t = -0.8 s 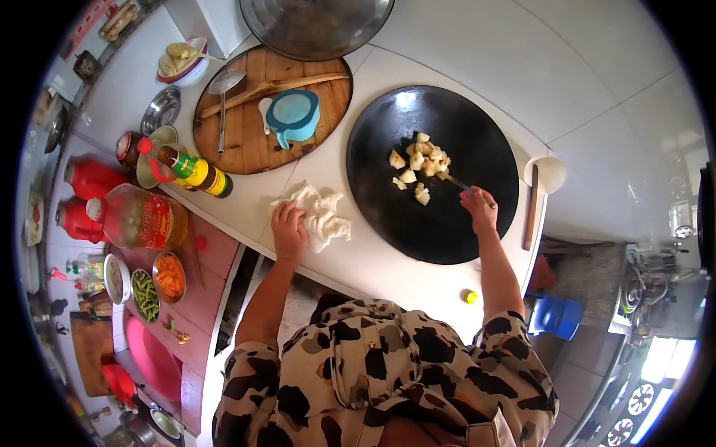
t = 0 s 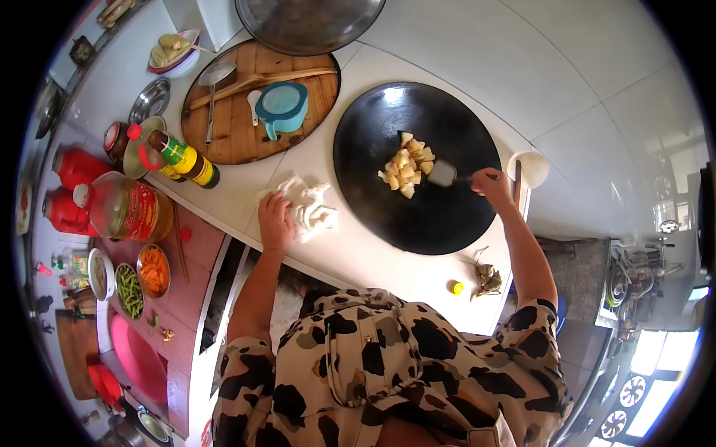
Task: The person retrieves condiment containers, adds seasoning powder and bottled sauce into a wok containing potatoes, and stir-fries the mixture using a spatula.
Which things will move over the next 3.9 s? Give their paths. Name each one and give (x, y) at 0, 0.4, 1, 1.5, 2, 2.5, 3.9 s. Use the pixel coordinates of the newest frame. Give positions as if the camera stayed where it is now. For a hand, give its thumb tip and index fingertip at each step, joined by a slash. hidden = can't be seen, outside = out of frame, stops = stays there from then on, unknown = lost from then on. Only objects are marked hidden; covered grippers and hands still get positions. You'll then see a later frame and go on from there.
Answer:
metal spatula: (459, 178) (422, 176) (448, 160) (434, 164) (433, 177) (427, 197) (436, 165)
potato chunks: (407, 165) (405, 161) (406, 169) (402, 167) (398, 181) (399, 177) (397, 157)
right hand: (477, 174)/(474, 176) (452, 182)/(446, 181) (467, 172)/(463, 171) (461, 158)/(455, 157) (458, 184)/(452, 182) (458, 192)/(453, 193) (451, 169)/(447, 171)

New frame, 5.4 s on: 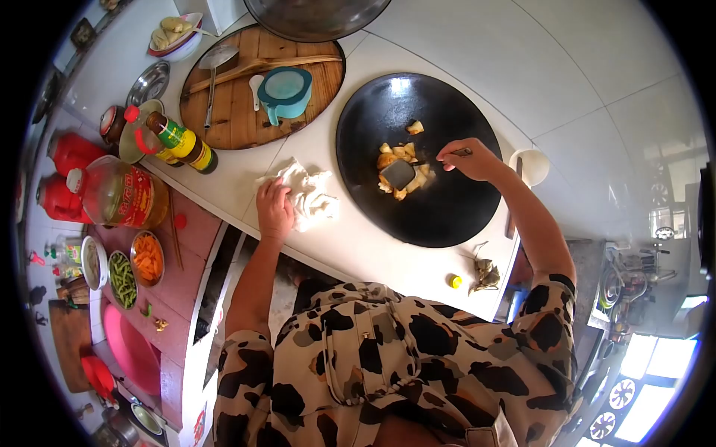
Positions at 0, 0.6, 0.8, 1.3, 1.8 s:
metal spatula: (423, 164) (434, 120) (433, 140) (453, 145) (424, 196)
right hand: (444, 158)/(440, 160) (442, 144)/(436, 138) (440, 155)/(435, 152) (465, 150)/(463, 148) (460, 185)/(455, 190)

